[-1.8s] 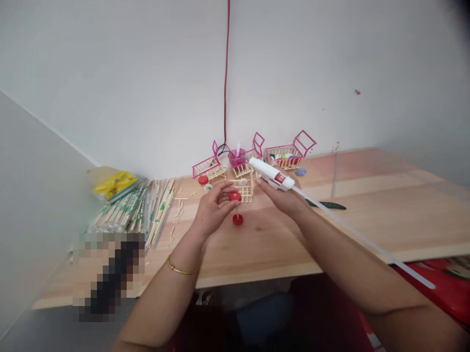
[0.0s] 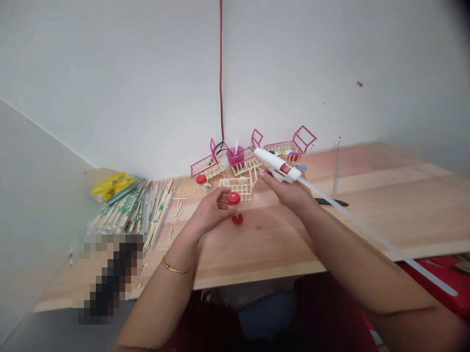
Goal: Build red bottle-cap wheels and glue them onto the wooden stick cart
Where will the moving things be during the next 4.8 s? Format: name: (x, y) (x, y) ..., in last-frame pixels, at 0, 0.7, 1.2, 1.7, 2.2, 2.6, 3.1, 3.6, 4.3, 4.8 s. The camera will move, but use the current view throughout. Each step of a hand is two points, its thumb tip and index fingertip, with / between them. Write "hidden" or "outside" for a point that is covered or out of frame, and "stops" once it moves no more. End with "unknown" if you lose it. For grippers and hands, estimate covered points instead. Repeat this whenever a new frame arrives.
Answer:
white hot glue gun: (278, 164) (272, 166) (271, 167) (279, 166) (273, 177) (265, 183) (266, 184) (264, 186) (261, 189) (261, 189)
stick axle with two red bottle-cap wheels: (236, 208) (239, 207) (236, 200) (235, 207) (247, 213) (242, 212) (238, 211) stops
left hand: (239, 213)/(233, 193) (238, 215)/(239, 213) (244, 206)/(239, 214) (239, 210)/(237, 226) (252, 218)/(254, 231) (248, 209)/(251, 215) (245, 205)/(247, 207) stops
right hand: (260, 172)/(265, 172) (260, 174)/(271, 175) (261, 176)/(269, 175) (260, 175)/(259, 176) (255, 197)/(249, 185) (251, 203)/(248, 189) (250, 198)/(249, 189) (250, 199)/(253, 195) (248, 199)/(259, 196) (248, 199)/(257, 196)

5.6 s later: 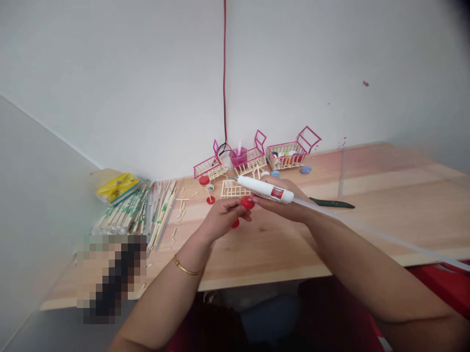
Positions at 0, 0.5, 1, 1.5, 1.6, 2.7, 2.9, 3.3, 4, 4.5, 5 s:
left hand: (250, 207)/(252, 210) (250, 207)/(252, 212) (249, 206)/(251, 212) (248, 206)/(251, 212) (248, 206)/(251, 213) (250, 206)/(251, 212) (249, 206)/(251, 213) (248, 204)/(249, 209) (250, 206)/(252, 212) (242, 199)/(246, 205) (249, 207)/(251, 211)
right hand: (254, 199)/(263, 197) (254, 201)/(263, 199) (254, 201)/(261, 199) (253, 201)/(260, 199) (253, 200)/(260, 199) (253, 200)/(261, 200) (254, 201)/(259, 200) (252, 202)/(258, 195) (251, 208)/(259, 199) (253, 202)/(254, 191) (253, 206)/(254, 196)

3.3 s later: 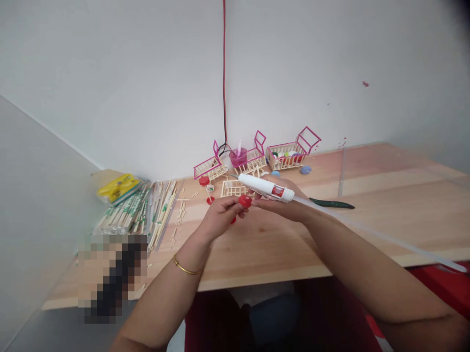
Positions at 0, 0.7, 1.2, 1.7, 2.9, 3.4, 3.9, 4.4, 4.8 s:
white hot glue gun: (267, 187) (263, 191) (268, 186) (265, 190) (270, 180) (267, 184) (263, 185) (279, 171) (281, 171)
stick axle with two red bottle-cap wheels: (239, 210) (241, 211) (239, 210) (243, 215) (227, 204) (234, 201) (229, 191) (240, 182) (240, 181)
left hand: (247, 205)/(249, 209) (250, 207)/(251, 212) (241, 199)/(246, 205) (249, 207)/(251, 212) (225, 187)/(228, 191) (229, 190)/(229, 191) (222, 186)/(221, 188) (221, 185)/(220, 177) (221, 186)/(219, 177)
right hand: (251, 203)/(258, 195) (251, 209)/(259, 200) (253, 202)/(254, 191) (252, 206)/(254, 197) (250, 197)/(256, 194) (249, 201)/(254, 193) (247, 205)/(252, 192) (261, 185)/(261, 171) (260, 184)/(262, 170)

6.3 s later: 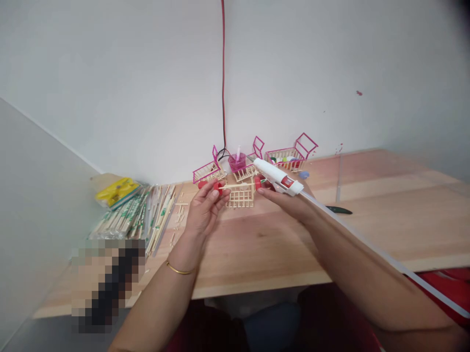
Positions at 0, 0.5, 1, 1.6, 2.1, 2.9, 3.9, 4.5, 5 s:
white hot glue gun: (278, 176) (278, 177) (277, 175) (276, 175) (277, 175) (267, 182) (260, 190) (281, 173) (282, 173)
stick axle with two red bottle-cap wheels: (239, 186) (239, 186) (240, 187) (240, 187) (240, 187) (232, 195) (239, 200) (234, 191) (242, 193)
left hand: (220, 191)/(217, 181) (221, 192)/(217, 182) (221, 191)/(219, 185) (221, 192)/(220, 186) (223, 192)/(221, 185) (230, 197)/(238, 202) (236, 200)/(245, 205) (228, 195)/(235, 199) (227, 194)/(224, 189)
right hand: (259, 190)/(261, 178) (259, 188)/(262, 180) (257, 188)/(258, 182) (257, 189)/(257, 183) (258, 189)/(260, 180) (252, 195)/(253, 191) (251, 202)/(253, 199) (261, 183)/(263, 184) (262, 183)/(261, 181)

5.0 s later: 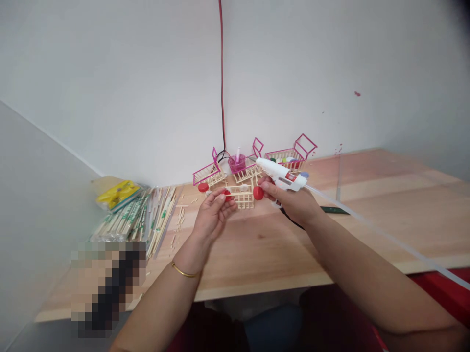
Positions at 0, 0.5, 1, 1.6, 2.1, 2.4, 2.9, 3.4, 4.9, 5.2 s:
white hot glue gun: (281, 174) (276, 176) (272, 179) (271, 181) (276, 175) (278, 174) (276, 175) (277, 175) (269, 183) (265, 189)
stick axle with two red bottle-cap wheels: (242, 195) (240, 190) (239, 189) (237, 189) (238, 187) (241, 189) (248, 202) (241, 190) (235, 189) (235, 194)
left hand: (227, 195)/(225, 190) (226, 194)/(219, 187) (223, 193)/(219, 186) (221, 193)/(218, 187) (222, 194)/(215, 186) (231, 197)/(227, 195) (251, 219)/(248, 214) (231, 199)/(228, 191) (229, 196)/(213, 180) (241, 204)/(219, 181)
right hand: (262, 184)/(261, 183) (256, 192)/(257, 186) (254, 195)/(258, 186) (252, 196)/(254, 188) (258, 184)/(259, 183) (263, 182)/(262, 186) (259, 183)/(261, 188) (260, 182)/(260, 183) (254, 195)/(260, 189) (251, 201)/(258, 193)

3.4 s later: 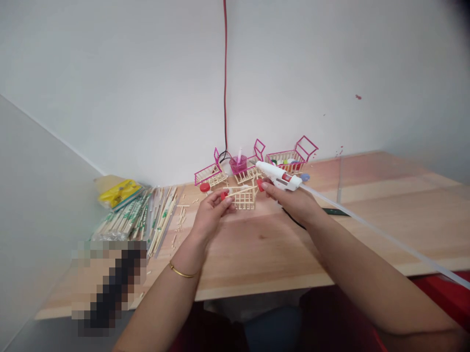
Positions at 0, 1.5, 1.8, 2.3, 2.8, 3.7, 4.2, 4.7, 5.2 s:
white hot glue gun: (279, 176) (271, 184) (267, 190) (257, 202) (269, 192) (279, 179) (269, 190) (271, 189) (274, 185)
stick axle with two red bottle-cap wheels: (242, 191) (237, 189) (236, 194) (235, 202) (239, 195) (242, 191) (237, 199) stops
left hand: (233, 199)/(230, 192) (231, 196)/(215, 180) (243, 204)/(220, 181) (250, 212)/(224, 185) (233, 197)/(220, 182) (233, 200)/(225, 186) (231, 199)/(226, 187) (234, 200)/(235, 197) (239, 202)/(240, 201)
right hand: (262, 183)/(262, 183) (256, 196)/(262, 189) (253, 201)/(259, 193) (248, 214)/(250, 205) (253, 203)/(260, 195) (260, 188)/(262, 181) (250, 206)/(261, 197) (254, 201)/(260, 192) (258, 195)/(262, 191)

